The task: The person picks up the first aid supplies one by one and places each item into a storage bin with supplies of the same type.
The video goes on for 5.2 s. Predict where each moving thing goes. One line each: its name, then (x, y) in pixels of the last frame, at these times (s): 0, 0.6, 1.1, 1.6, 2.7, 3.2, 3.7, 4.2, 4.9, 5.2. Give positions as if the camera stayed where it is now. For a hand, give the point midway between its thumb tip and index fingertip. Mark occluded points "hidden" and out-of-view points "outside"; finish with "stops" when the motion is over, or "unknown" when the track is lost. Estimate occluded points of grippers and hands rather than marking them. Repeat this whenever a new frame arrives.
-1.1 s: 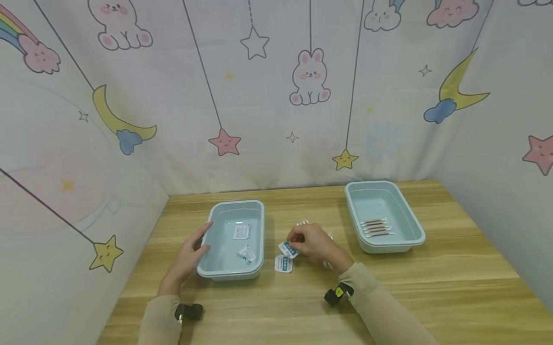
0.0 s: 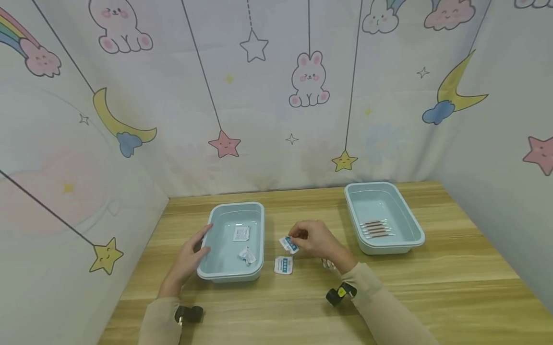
white and blue alcohol wipe packet: (289, 245) (289, 244) (288, 243) (287, 240) (286, 242) (284, 241) (281, 239) (279, 238) (275, 238) (274, 238)
right hand: (286, 238) (285, 237) (285, 236) (284, 235) (282, 235) (281, 234) (278, 232) (276, 231) (272, 232) (271, 232)

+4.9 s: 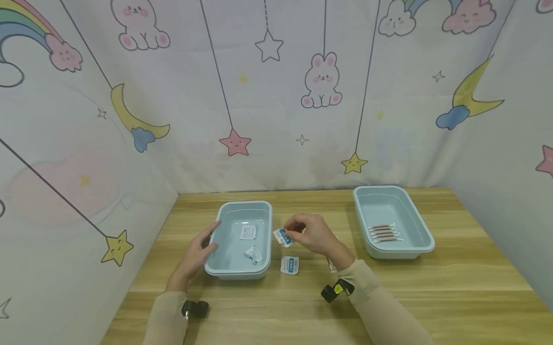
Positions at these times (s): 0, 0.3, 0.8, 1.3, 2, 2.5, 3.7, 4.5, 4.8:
white and blue alcohol wipe packet: (283, 238) (282, 238) (280, 237) (281, 238) (279, 238) (277, 239) (272, 237) stops
right hand: (280, 231) (279, 231) (278, 231) (277, 231) (275, 231) (274, 232) (270, 230) stops

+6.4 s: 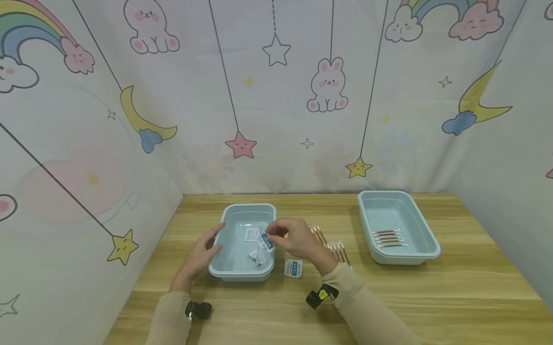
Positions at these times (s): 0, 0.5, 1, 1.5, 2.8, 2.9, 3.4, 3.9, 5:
white and blue alcohol wipe packet: (266, 241) (264, 241) (239, 265) stops
right hand: (263, 235) (260, 234) (262, 233) (264, 233) (272, 232) (272, 232) (274, 233) (277, 236) (283, 238)

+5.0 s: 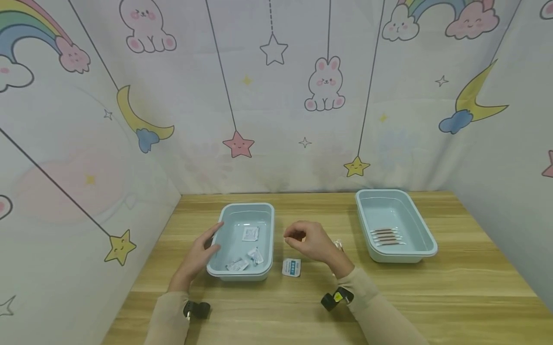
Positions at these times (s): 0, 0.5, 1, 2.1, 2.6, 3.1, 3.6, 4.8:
right hand: (281, 237) (283, 240) (284, 240) (285, 249) (283, 252) (283, 253) (283, 256) (283, 259)

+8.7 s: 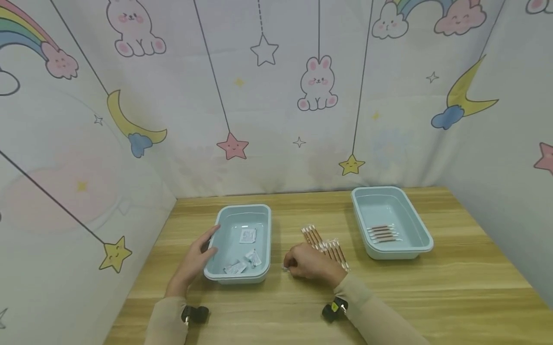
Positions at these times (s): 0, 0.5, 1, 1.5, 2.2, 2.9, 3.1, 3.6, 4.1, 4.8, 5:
white and blue alcohol wipe packet: (286, 269) (288, 268) (288, 267) (288, 264) (287, 260) (288, 257) (288, 257) (287, 257) (285, 255) stops
right hand: (283, 268) (283, 266) (282, 264) (282, 262) (282, 258) (283, 254) (283, 254) (282, 254) (280, 253) stops

